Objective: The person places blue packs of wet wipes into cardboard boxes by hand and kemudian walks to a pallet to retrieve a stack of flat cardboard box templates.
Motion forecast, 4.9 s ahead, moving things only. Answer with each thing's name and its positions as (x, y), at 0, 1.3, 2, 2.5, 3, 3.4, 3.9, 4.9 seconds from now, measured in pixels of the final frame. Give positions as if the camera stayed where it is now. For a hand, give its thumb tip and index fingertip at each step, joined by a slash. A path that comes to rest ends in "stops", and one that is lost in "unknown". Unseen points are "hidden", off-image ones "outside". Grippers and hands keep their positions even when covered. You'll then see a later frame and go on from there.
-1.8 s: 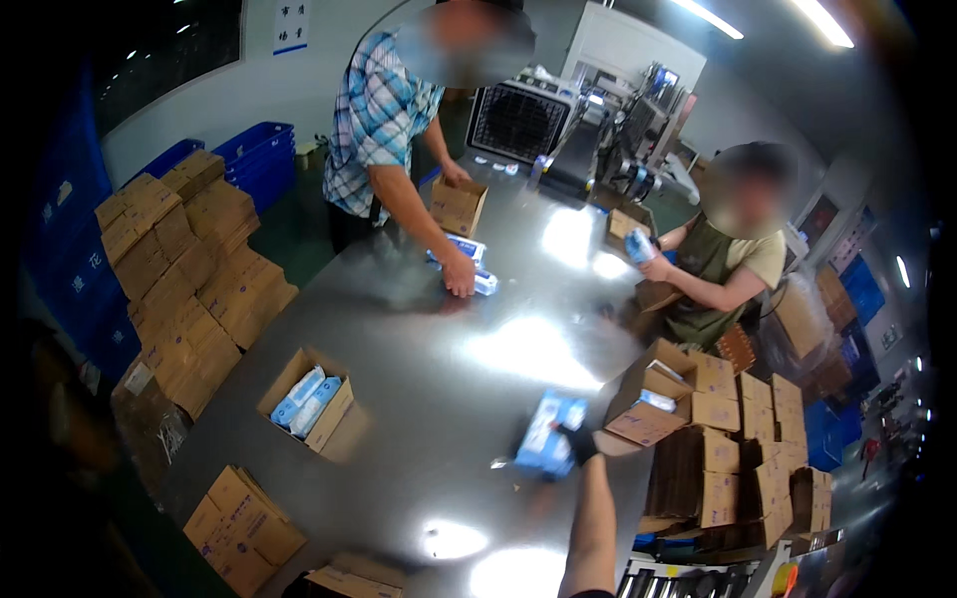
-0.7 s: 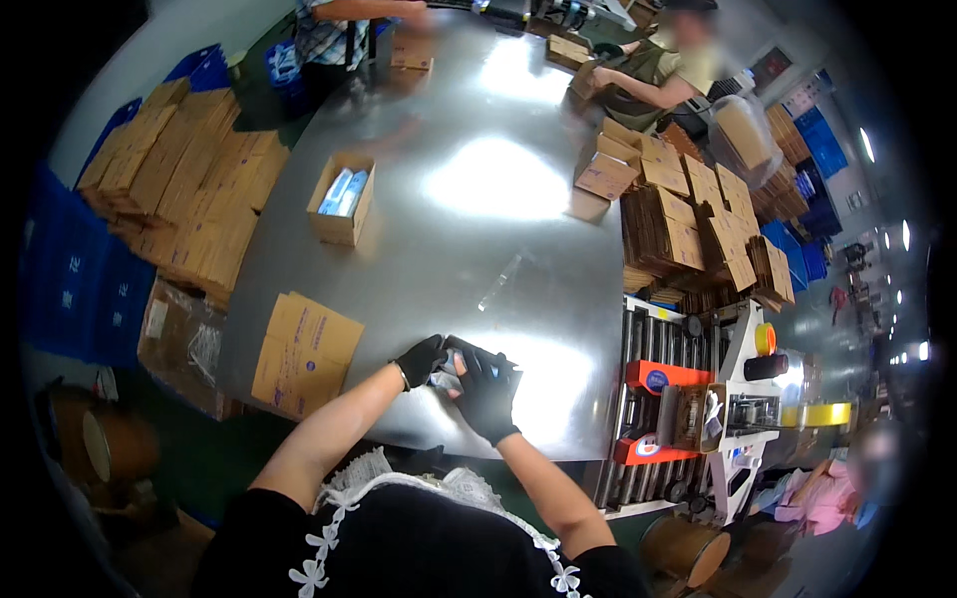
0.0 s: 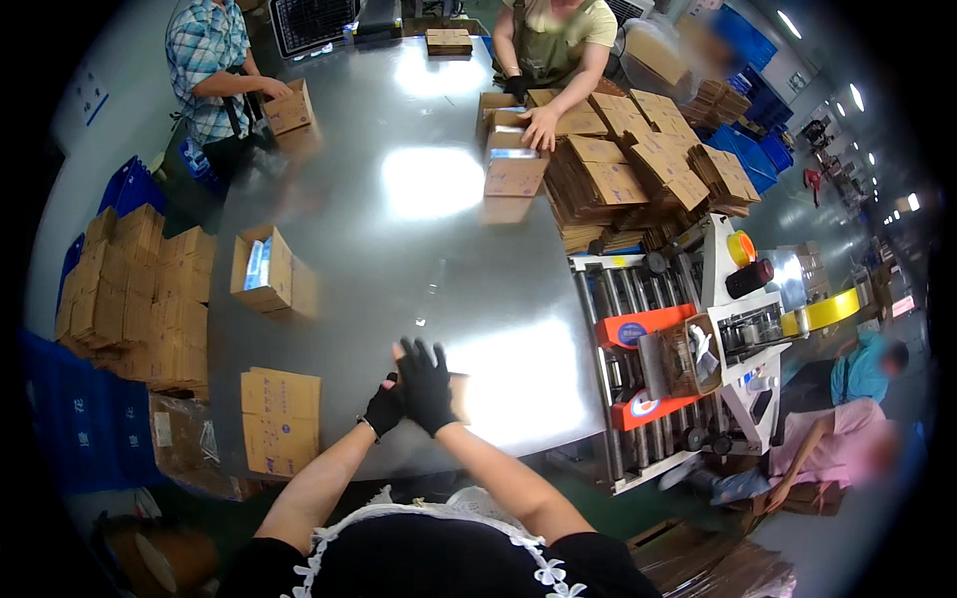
cardboard box of wipes: (514, 167) (494, 286) (473, 379) (473, 400) (542, 392) (610, 382) hidden hidden
cardboard box of wipes: (510, 132) (496, 237) (485, 320) (485, 320) (485, 320) (483, 320) (468, 385) (526, 385)
cardboard box of wipes: (499, 109) (489, 189) (479, 264) stops
left hand: (421, 403)/(412, 381) (481, 216)/(477, 215) (442, 393)/(434, 390) (467, 406)/(448, 376) (541, 401)/(527, 379) (478, 334)/(457, 332) (473, 413)/(455, 401) (510, 397)/(494, 378)
right hand: (394, 386)/(397, 360) (511, 304)/(516, 300) (509, 385)/(518, 383) (510, 391)/(513, 397) (565, 371)/(575, 356) (590, 368)/(598, 351) (481, 389)/(483, 384) (502, 401)/(503, 377)

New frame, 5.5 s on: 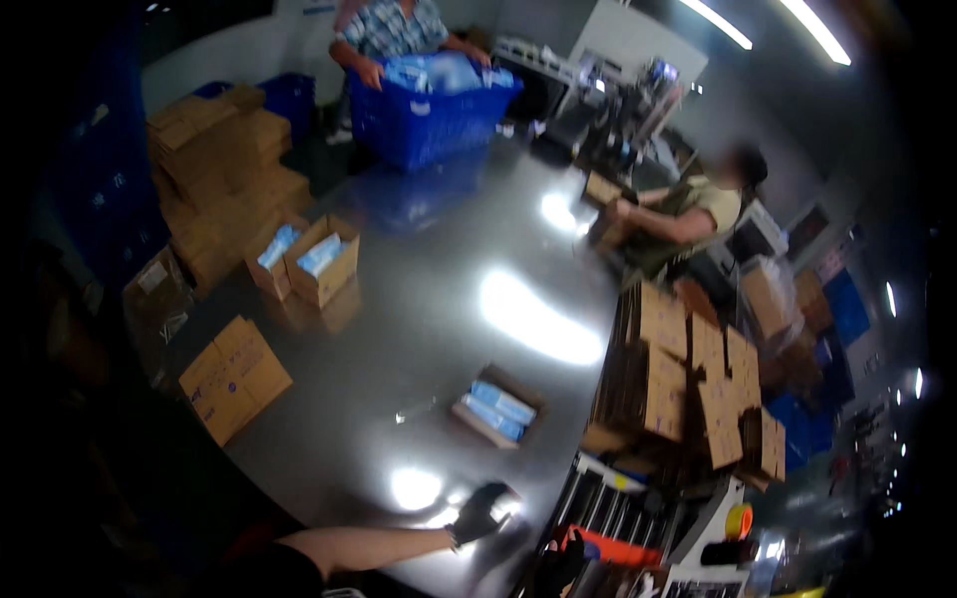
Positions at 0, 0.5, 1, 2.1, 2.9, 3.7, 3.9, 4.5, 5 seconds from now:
cardboard box of wipes: (498, 408) (443, 457) (394, 476) hidden hidden hidden hidden hidden hidden
cardboard box of wipes: (323, 259) (323, 259) (323, 259) (322, 257) (370, 455) (467, 536) (544, 581) hidden hidden
cardboard box of wipes: (275, 254) (275, 254) (275, 254) (275, 254) (275, 254) (275, 254) (297, 253) (348, 458) (373, 493)
left hand: (513, 509)/(512, 498) (414, 454)/(425, 422) (377, 481)/(363, 451) (339, 310)/(328, 286) (332, 469)/(334, 447) (387, 499)/(403, 477) (343, 331)/(341, 302) (317, 478)/(338, 468) (348, 517)/(357, 516)
right hand: (554, 539)/(568, 532) (474, 453)/(476, 455) (426, 472)/(430, 480) (511, 556)/(533, 540) (385, 482)/(396, 479) (420, 530)/(454, 519) (504, 573)/(532, 551) (368, 472)/(413, 456) (362, 520)/(392, 496)

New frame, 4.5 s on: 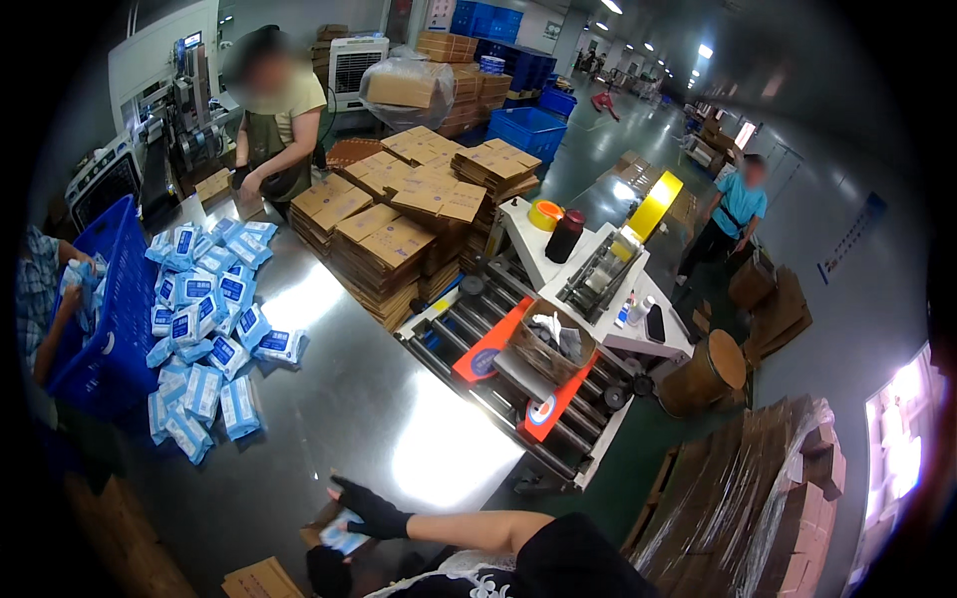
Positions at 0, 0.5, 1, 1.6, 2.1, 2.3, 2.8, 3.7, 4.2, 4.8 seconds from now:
cardboard box of wipes: (338, 532) (367, 522) (368, 511) (477, 401) hidden hidden hidden hidden hidden hidden
folding cardboard box: (263, 582) (263, 582) (263, 582) (263, 582) outside outside (294, 579) (303, 543) (292, 536) (282, 538)
left hand: (355, 563)/(346, 543) (392, 548)/(393, 541) (366, 525)/(341, 512) (482, 449)/(468, 427) outside outside (311, 574)/(295, 558) (313, 535)/(287, 514) (298, 538)/(288, 534) (295, 554)/(287, 545)
right hand: (349, 520)/(339, 479) (396, 538)/(375, 507) (376, 524)/(368, 510) (481, 428)/(464, 413) (366, 585)/(351, 584) outside (302, 568)/(292, 542) (317, 477)/(315, 482) (316, 560)/(319, 555) (243, 405)/(245, 408)

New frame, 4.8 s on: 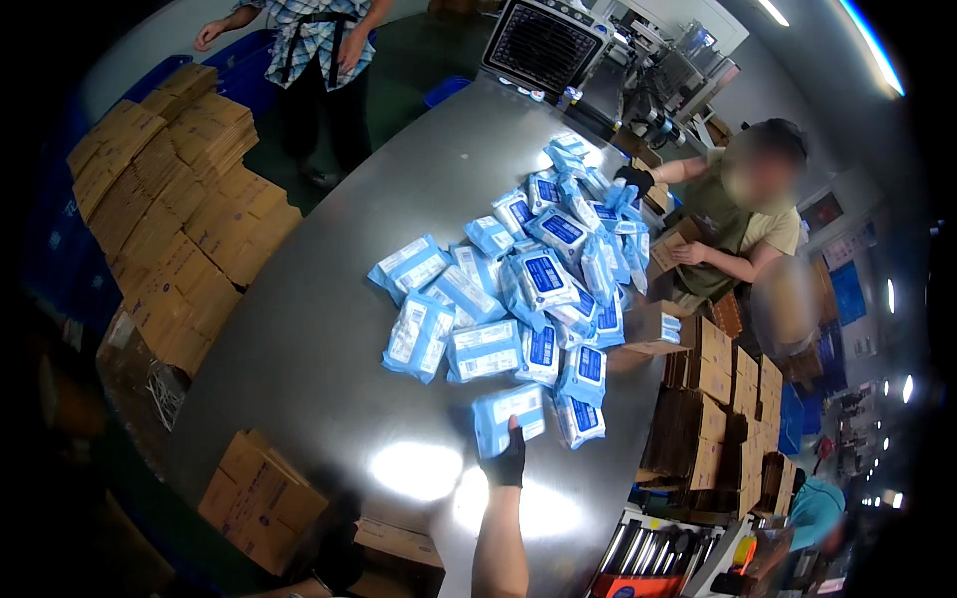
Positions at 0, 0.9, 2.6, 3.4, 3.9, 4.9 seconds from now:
folding cardboard box: (396, 561) outside outside hidden hidden hidden
blue wet wipe packs: (508, 419) (425, 589) hidden hidden hidden hidden
folding cardboard box: (262, 501) (262, 501) (262, 501) (335, 567) (396, 577) (378, 531)
left hand: (365, 540)/(368, 519) (419, 548)/(431, 537) (388, 553)/(384, 534) (355, 578)/(350, 547) (373, 538)/(376, 525) (364, 519)/(368, 504)
right hand: (517, 415)/(505, 401) outside outside (339, 561)/(349, 536) (436, 578)/(444, 566) (359, 535)/(364, 525)

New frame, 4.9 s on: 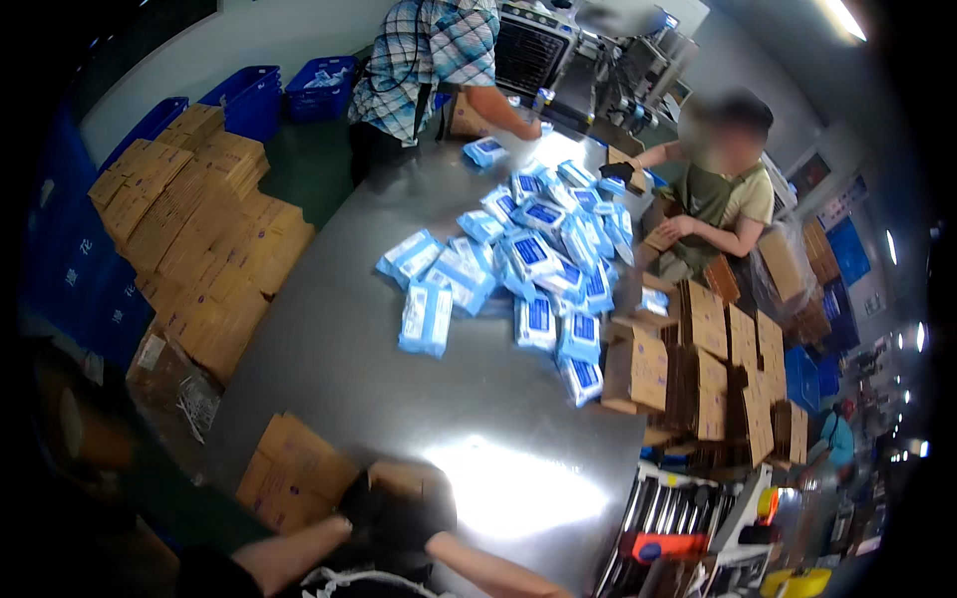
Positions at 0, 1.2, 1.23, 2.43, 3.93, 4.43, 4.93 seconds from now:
folding cardboard box: (401, 490) (419, 490) (417, 483) (442, 532) (614, 591) hidden hidden
blue wet wipe packs: hidden (573, 264) (576, 266) (445, 525) hidden hidden hidden
folding cardboard box: (296, 475) (296, 475) (296, 475) (296, 475) (296, 475) (317, 486) (386, 514)
left hand: (387, 489)/(390, 477) (372, 479)/(365, 463) (372, 478)/(365, 461) (427, 505)/(426, 497) (344, 480)/(330, 465) (286, 487)/(278, 467) (388, 538)/(386, 495)
right hand: (384, 498)/(388, 490) (564, 279)/(576, 272) (571, 273)/(579, 270) (443, 563)/(455, 533) (556, 572)/(563, 560) (344, 503)/(349, 506) (395, 519)/(412, 497)

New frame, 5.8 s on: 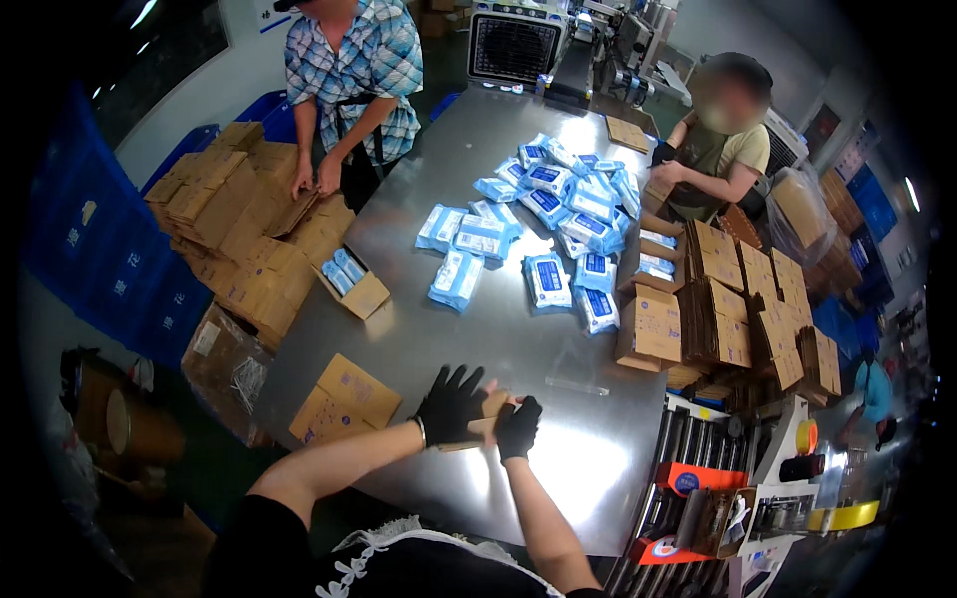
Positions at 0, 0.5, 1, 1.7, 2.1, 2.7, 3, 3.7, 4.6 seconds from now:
folding cardboard box: (476, 419) (473, 410) (452, 435) (455, 437) (460, 432) (484, 439) (482, 445) (620, 502) hidden
blue wet wipe packs: (547, 281) (547, 281) (557, 286) (558, 300) (475, 431) (483, 434) (477, 438) hidden hidden
folding cardboard box: (344, 404) (344, 404) (344, 404) (344, 404) (344, 404) (344, 404) (344, 404) (344, 404) (382, 431)
left hand: (482, 427)/(491, 386) (425, 397)/(435, 401) (420, 440)/(416, 433) (422, 422)/(421, 408) (461, 439)/(470, 429) (453, 432)/(447, 424) (457, 438)/(462, 423) (563, 517)/(577, 503) (379, 451)/(376, 438)
right hand: (507, 402)/(510, 401) (442, 426)/(454, 431) (549, 285)/(573, 268) (552, 305)/(574, 291) (489, 462)/(495, 431) (479, 453)/(487, 448) (468, 495)/(476, 465) (580, 510)/(608, 486) (399, 439)/(397, 435)

